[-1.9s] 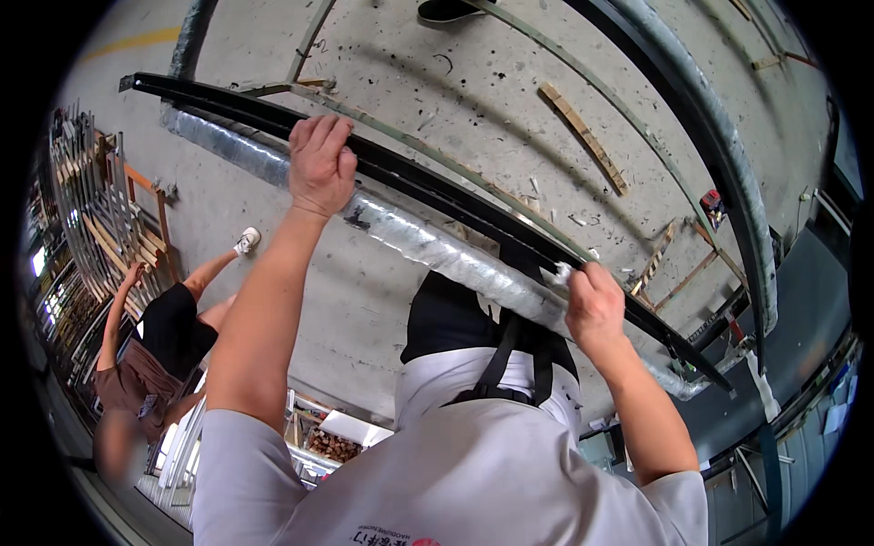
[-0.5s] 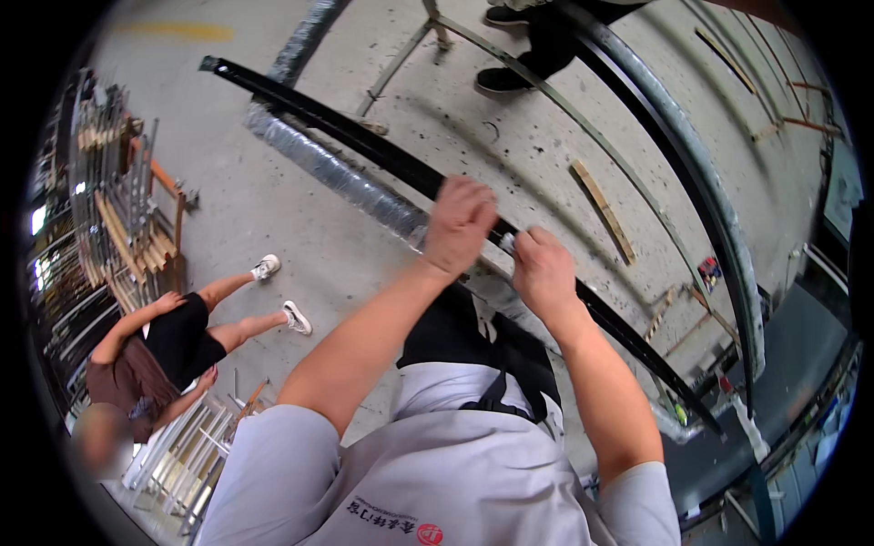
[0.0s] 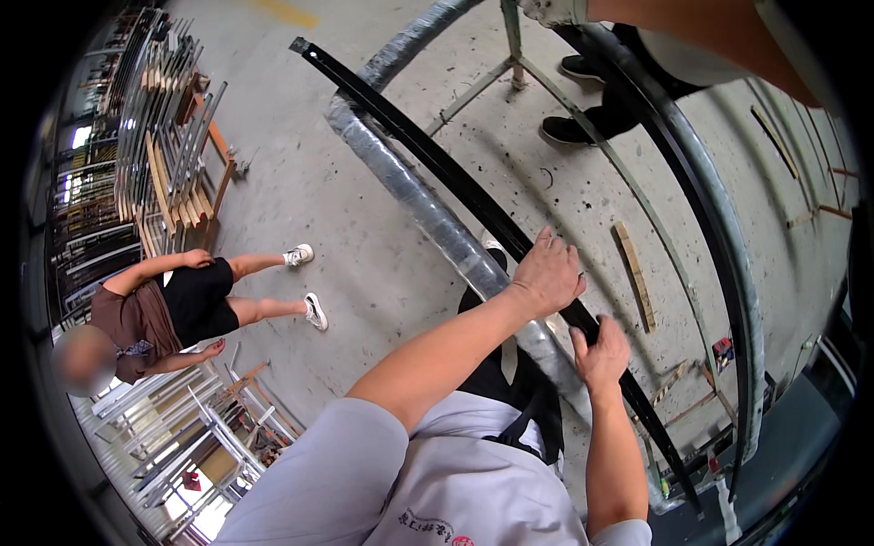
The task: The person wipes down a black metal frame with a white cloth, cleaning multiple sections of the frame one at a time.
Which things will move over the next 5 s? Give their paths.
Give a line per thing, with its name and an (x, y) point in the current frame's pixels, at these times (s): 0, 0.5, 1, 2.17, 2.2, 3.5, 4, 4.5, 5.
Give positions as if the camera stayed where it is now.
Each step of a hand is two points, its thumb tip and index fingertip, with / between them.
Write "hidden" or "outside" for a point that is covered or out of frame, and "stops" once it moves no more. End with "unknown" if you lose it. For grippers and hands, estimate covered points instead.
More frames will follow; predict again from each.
long black metal frame bar: (526, 250) (505, 236) (514, 217) (518, 229) (519, 229) (555, 207) (510, 198) (497, 198) (493, 198)
left hand: (578, 280)/(565, 250) (423, 117)/(412, 118) (537, 232)/(516, 216) (421, 103)/(412, 105) (425, 106)/(415, 106) (520, 164)/(519, 167) (423, 100)/(416, 94) (378, 54)/(369, 54) (360, 43)/(357, 41)
right hand: (574, 333)/(601, 320) (577, 338)/(602, 327) (584, 335)/(606, 326) (589, 342)/(609, 332) (588, 342)/(610, 331) (544, 287)/(555, 284) (583, 317)/(599, 313) stops

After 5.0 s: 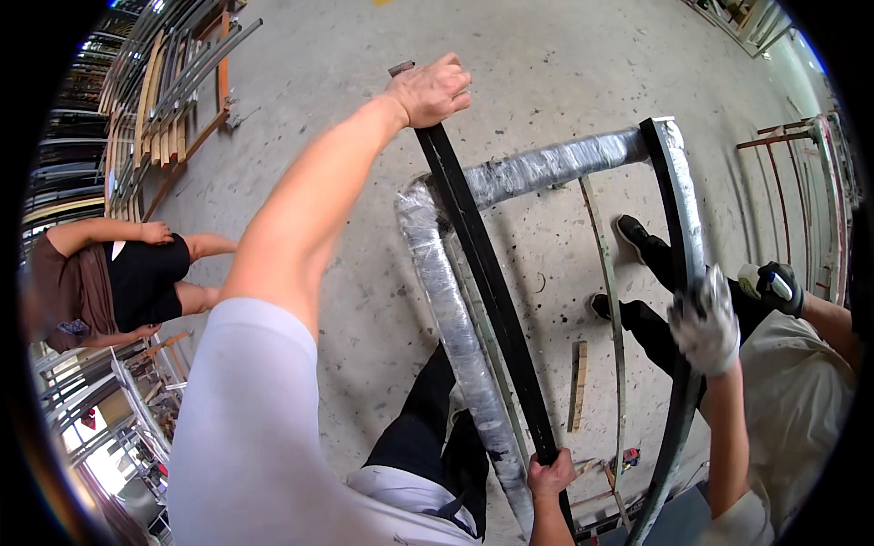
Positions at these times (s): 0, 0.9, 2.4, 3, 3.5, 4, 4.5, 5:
long black metal frame bar: (511, 334) (529, 349) (510, 296) (504, 343) stops
small soiled white wiping wad: hidden (411, 100) (348, 161) (352, 163) (372, 159) (400, 153) (376, 179) (396, 377)
left hand: (463, 97)/(459, 91) (409, 108)/(407, 96) (355, 158)/(348, 163) (355, 166)/(354, 172) (364, 171)/(372, 164) (400, 157)/(410, 163) (377, 182)/(386, 185) (419, 354)/(422, 369)
right hand: (539, 455)/(554, 452) (529, 424)/(562, 409) (421, 118)/(420, 111) (437, 149)/(439, 140) (405, 186)/(433, 154) (405, 173)/(428, 149) (413, 175)/(428, 157) (432, 438)/(446, 437)

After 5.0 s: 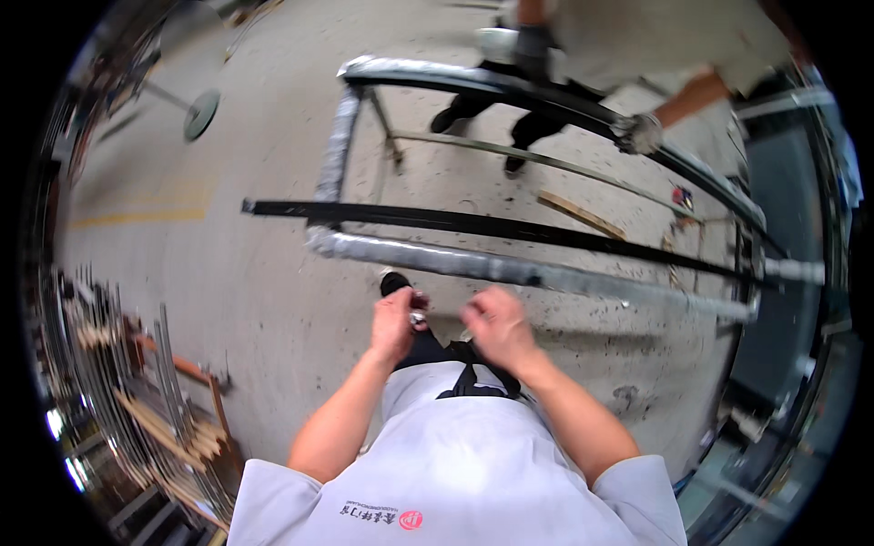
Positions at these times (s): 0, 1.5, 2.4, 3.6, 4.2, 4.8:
long black metal frame bar: (526, 232) (526, 232) (526, 232) (526, 232) (620, 280) (618, 278)
small soiled white wiping wad: (417, 318) hidden (651, 428) (760, 317) (748, 282) (749, 284)
left hand: (407, 291)/(421, 297) (636, 240)/(616, 236) (675, 229)/(673, 226) (728, 321)/(727, 319) (719, 258)/(711, 260) (718, 257)/(712, 256)
right hand: (468, 313)/(474, 302) (509, 449)/(505, 448) (652, 428)/(650, 426) (761, 317)/(761, 313) (752, 284)/(751, 284) (753, 289)/(752, 287)

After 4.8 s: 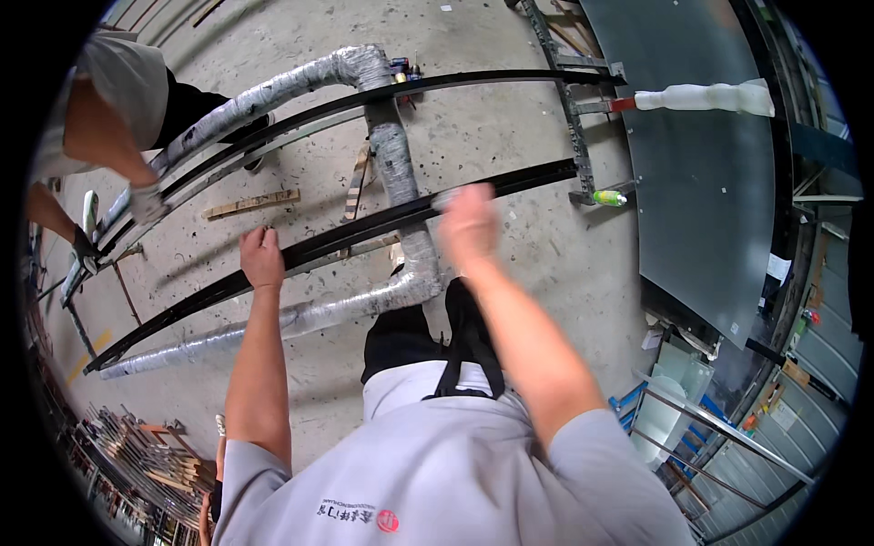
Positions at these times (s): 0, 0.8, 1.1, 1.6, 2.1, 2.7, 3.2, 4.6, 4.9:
long black metal frame bar: (280, 261) (186, 351) stops
small white tissue roll: hidden hidden hidden hidden hidden hidden (442, 425) (363, 462) (367, 453)
left hand: (266, 230)/(265, 228) (423, 373)/(418, 362) (460, 405)/(453, 401) (442, 363)/(441, 361) (440, 350)/(439, 345) (459, 411)/(455, 410) (436, 437)/(434, 433) (403, 461)/(371, 456) (388, 458)/(359, 441)
right hand: (464, 206)/(465, 202) (517, 327)/(513, 312) (547, 300)/(538, 304) (564, 281)/(563, 278) (535, 257)/(537, 247) (548, 270)/(548, 259) (551, 272)/(550, 265) (392, 461)/(371, 458) (400, 456)/(378, 457)

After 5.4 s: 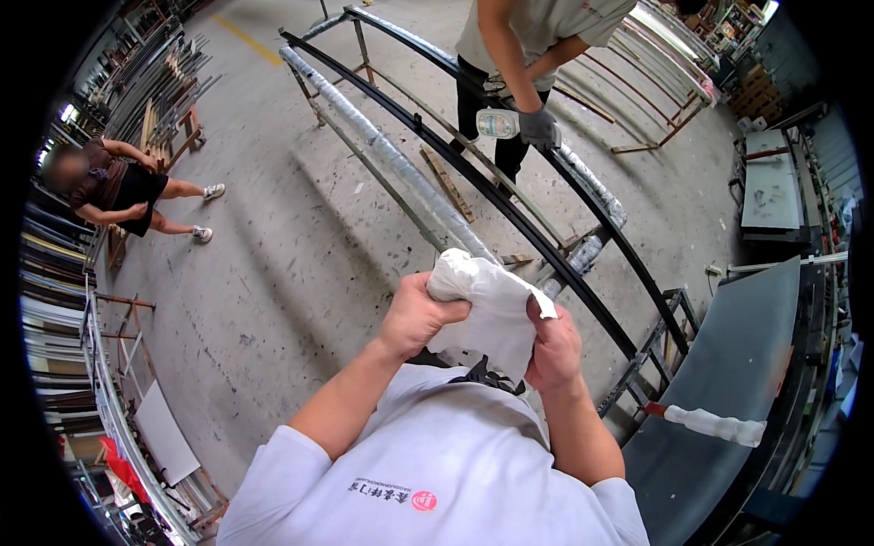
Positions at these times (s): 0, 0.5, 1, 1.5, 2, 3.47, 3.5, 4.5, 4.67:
small white tissue roll: (452, 274) (465, 278) (435, 285) (475, 298) (438, 280) (369, 405) (382, 405) hidden hidden
white tissue sheet: (503, 317) (505, 337) (514, 331) (530, 355) (522, 347) (470, 341) (477, 339) (477, 338) (475, 365)
left hand: (472, 301)/(471, 285) (469, 312)/(474, 286) (444, 305)/(457, 283) (480, 329)/(483, 306) (444, 295)/(458, 276) (366, 395)/(371, 392) (379, 397)/(384, 394) (443, 380)/(439, 380) (464, 385)/(459, 385)
right hand: (532, 297)/(501, 288) (557, 306)/(519, 294) (595, 318)/(563, 302) (594, 340)/(561, 324) (614, 341)/(593, 327) (464, 364)/(457, 356) (470, 360)/(463, 352) (465, 346)/(459, 342) (468, 373)/(466, 373)

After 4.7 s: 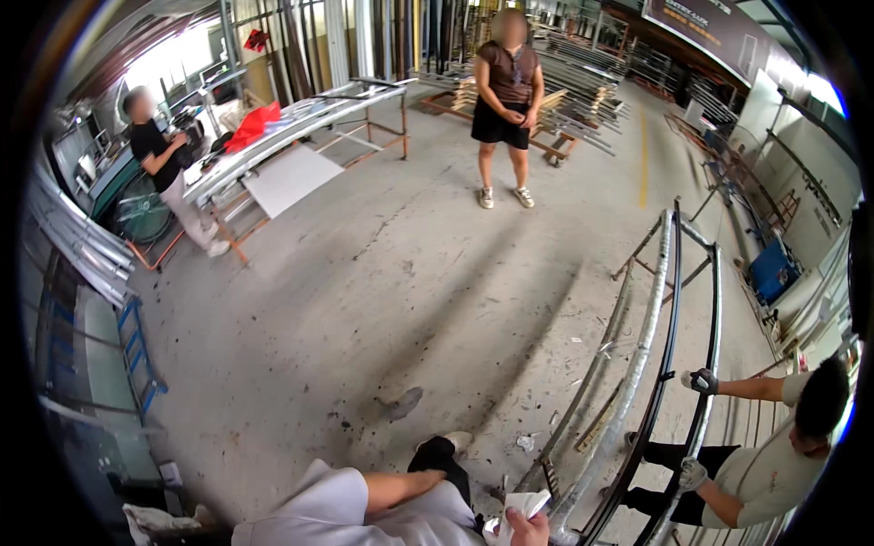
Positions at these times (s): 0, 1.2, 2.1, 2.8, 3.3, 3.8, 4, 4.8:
white tissue sheet: (522, 511) (520, 388) (584, 323) (630, 272) (638, 233) (652, 213) (661, 215) (666, 224)
left hand: (449, 498)/(445, 493) (431, 445)/(429, 444) (486, 360)/(482, 357) (629, 278)/(618, 282) (627, 220)/(631, 221) (645, 199)/(651, 197) (649, 197)/(658, 193) (669, 214)/(677, 211)
right hand: (515, 509)/(508, 506) (514, 391)/(507, 395) (585, 318)/(582, 311) (625, 285)/(632, 281) (651, 241)/(652, 239) (662, 224)/(668, 219) (673, 238)/(677, 227) (675, 228)/(676, 219)

